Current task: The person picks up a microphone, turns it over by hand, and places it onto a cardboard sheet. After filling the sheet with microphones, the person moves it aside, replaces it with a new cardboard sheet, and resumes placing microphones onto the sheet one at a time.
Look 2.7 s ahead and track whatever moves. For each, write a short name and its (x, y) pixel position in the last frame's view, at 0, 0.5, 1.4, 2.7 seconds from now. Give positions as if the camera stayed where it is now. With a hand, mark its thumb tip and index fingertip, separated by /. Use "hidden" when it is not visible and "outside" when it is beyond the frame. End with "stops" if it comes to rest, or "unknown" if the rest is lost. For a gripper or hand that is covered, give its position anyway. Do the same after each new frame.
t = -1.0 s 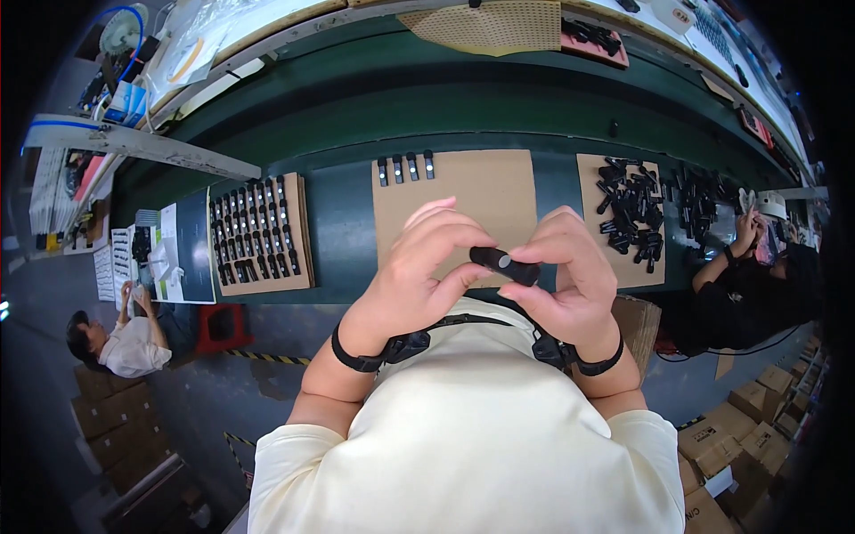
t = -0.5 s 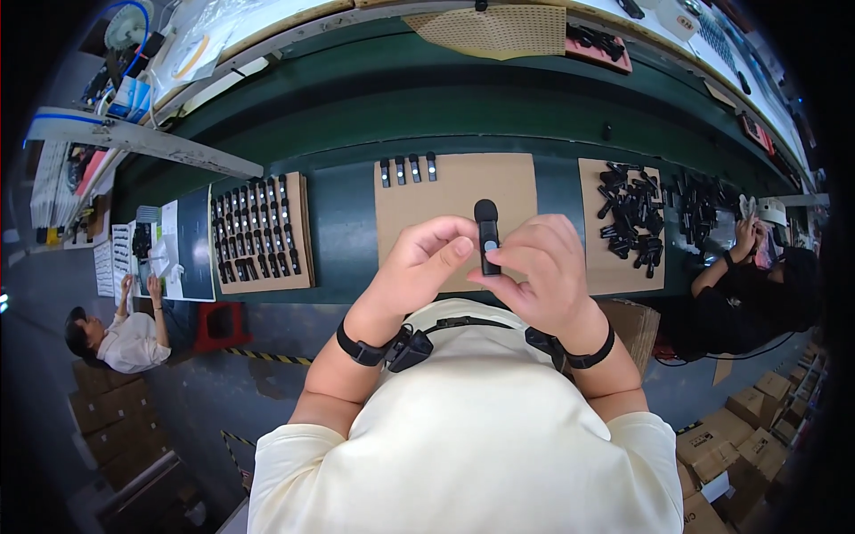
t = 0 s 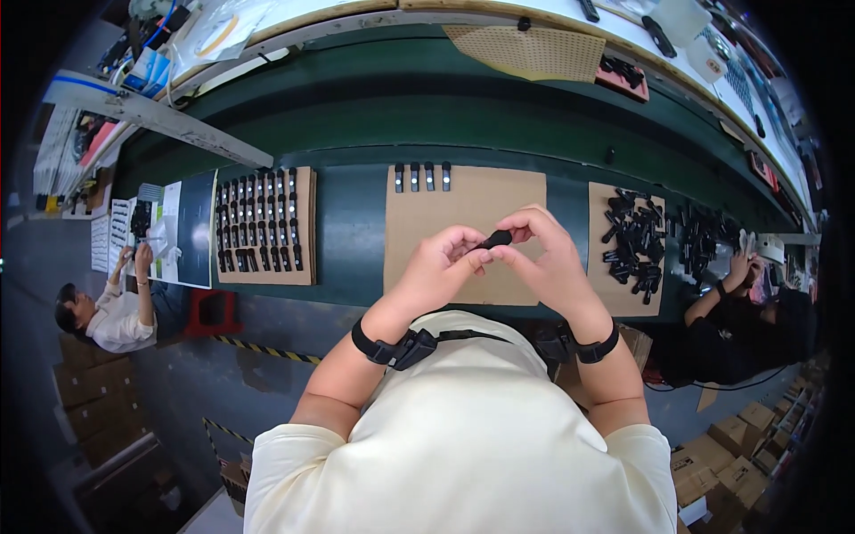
small black microphone: (492, 243) (471, 190) (461, 179) (461, 179)
small black microphone: (611, 155) (611, 155) (611, 155) (513, 259)
left hand: (483, 255)/(489, 242) (408, 250)/(400, 232) (392, 262)/(374, 241) (508, 270)/(497, 250)
right hand: (497, 248)/(507, 224) (475, 189)/(479, 178) (525, 169)/(527, 158) (547, 265)/(556, 250)

